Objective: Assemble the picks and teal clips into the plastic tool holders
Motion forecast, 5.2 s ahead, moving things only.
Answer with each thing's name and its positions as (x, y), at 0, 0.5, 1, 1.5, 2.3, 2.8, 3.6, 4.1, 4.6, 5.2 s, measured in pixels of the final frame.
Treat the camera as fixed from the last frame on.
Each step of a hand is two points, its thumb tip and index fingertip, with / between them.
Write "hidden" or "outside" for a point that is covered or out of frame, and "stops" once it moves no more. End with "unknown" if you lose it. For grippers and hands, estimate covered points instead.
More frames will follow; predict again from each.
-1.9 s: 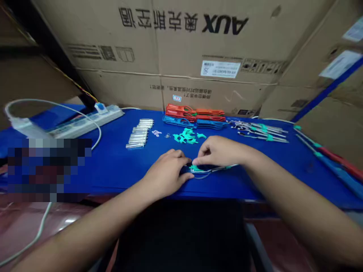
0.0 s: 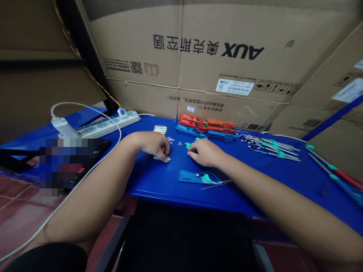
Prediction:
silver metal cylinder: (162, 159) (198, 131) (211, 141) (210, 143) (214, 140) (211, 143) (209, 153) (194, 173) (188, 177) (188, 176)
small white plastic lever: hidden hidden (213, 141) (214, 142) (215, 140) (213, 143) (209, 153) (201, 172) (197, 178) (196, 177)
left hand: (166, 161)/(166, 157) (198, 135)/(198, 134) (215, 146)/(213, 147) (210, 146)/(216, 145) (212, 143)/(216, 140) (206, 141)/(212, 141) (204, 154)/(207, 154) (194, 162)/(190, 163) (193, 179)/(191, 174) (193, 179)/(189, 174)
right hand: (190, 154)/(189, 157) (206, 143)/(203, 145) (216, 138)/(214, 140) (216, 140)/(214, 139) (218, 138)/(217, 139) (218, 143)/(216, 145) (214, 153)/(212, 155) (206, 171)/(204, 174) (203, 177)/(200, 180) (202, 173)/(200, 173)

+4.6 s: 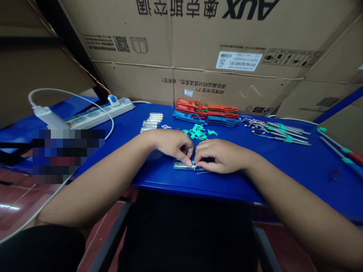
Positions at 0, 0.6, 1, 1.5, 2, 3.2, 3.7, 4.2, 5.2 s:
right hand: (200, 165)/(198, 168) (199, 161)/(197, 161) (202, 160)/(205, 159) (205, 172)/(205, 175) (204, 164)/(203, 166) stops

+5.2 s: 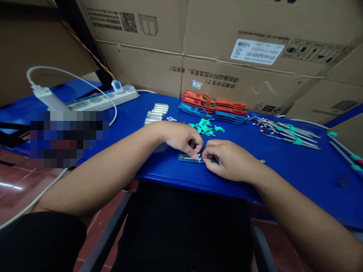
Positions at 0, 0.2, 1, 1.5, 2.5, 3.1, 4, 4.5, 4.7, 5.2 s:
metal rod with teal clip: hidden hidden (220, 162) (219, 162) (229, 160) (229, 159) (229, 160) hidden hidden hidden
left hand: (196, 160)/(194, 158) (195, 160)/(193, 157) (196, 160)/(202, 160) (196, 160)/(203, 161) (196, 157)/(203, 159) (197, 158)/(204, 159) (197, 157)/(207, 157) (198, 157)/(205, 159) stops
right hand: (208, 160)/(206, 163) (206, 159)/(203, 162) (222, 166)/(217, 165) (222, 165)/(217, 165) (229, 160)/(223, 161) (226, 159)/(224, 158) (226, 161)/(226, 159) (221, 164)/(216, 165) (222, 164)/(216, 163) (220, 163)/(215, 161)

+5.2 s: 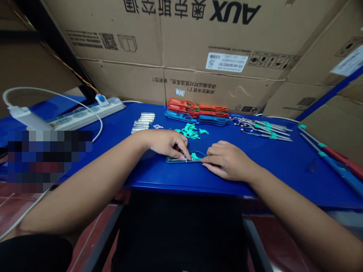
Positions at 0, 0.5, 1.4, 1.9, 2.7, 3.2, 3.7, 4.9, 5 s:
blue plastic holder cover: hidden hidden (205, 110) (195, 134) (186, 157) (186, 158) stops
left hand: (183, 160)/(191, 162) (184, 160)/(192, 162) (187, 117)/(189, 110) (189, 143)/(194, 134) (185, 148)/(183, 149) (186, 152)/(185, 154) (186, 156)/(185, 156) (185, 152)/(183, 154) (185, 153)/(183, 155)
right hand: (205, 164)/(201, 163) (215, 142)/(213, 144) (226, 110)/(222, 112) (199, 140)/(194, 129) (193, 166)/(187, 155) (194, 166)/(187, 155) (194, 164)/(187, 155) (195, 166)/(189, 157) (195, 167)/(189, 157)

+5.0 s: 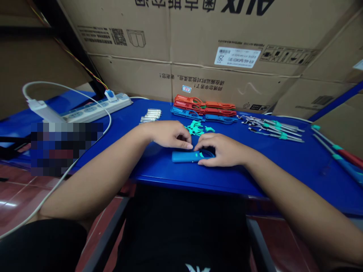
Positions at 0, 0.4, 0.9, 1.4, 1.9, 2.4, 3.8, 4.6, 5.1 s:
left hand: (191, 150)/(189, 151) (194, 158)/(190, 156) (197, 156)/(194, 152) (203, 160)/(200, 150) (185, 163)/(189, 154) (180, 161)/(189, 144) (187, 160)/(189, 153) (189, 160)/(191, 151) (189, 157)/(191, 145)
right hand: (200, 164)/(195, 154) (199, 165)/(194, 154) (227, 158)/(227, 156) (209, 165)/(204, 151) (203, 163)/(195, 152) (202, 160)/(196, 150) (214, 161)/(218, 164) (205, 162)/(196, 149) (224, 164)/(217, 163)

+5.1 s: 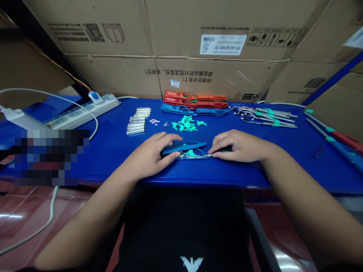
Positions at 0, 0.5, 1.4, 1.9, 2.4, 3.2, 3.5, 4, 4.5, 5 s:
blue plastic holder cover: (184, 147) (188, 149) (192, 149) (191, 150) (188, 147) (190, 143) (190, 149) (185, 152) stops
left hand: (179, 154)/(182, 141) (186, 156)/(189, 148) (188, 155)/(191, 157) (185, 159)/(191, 158) (183, 156)/(188, 149) (178, 147)/(187, 139) (177, 152)/(191, 145) (174, 162)/(182, 141) (176, 158)/(183, 145) (175, 157)/(183, 144)
right hand: (215, 157)/(209, 157) (212, 156)/(207, 156) (212, 158)/(201, 153) (211, 158)/(199, 159) (210, 161)/(198, 160) (205, 151)/(197, 132) (199, 157)/(189, 140) (195, 159)/(186, 146) stops

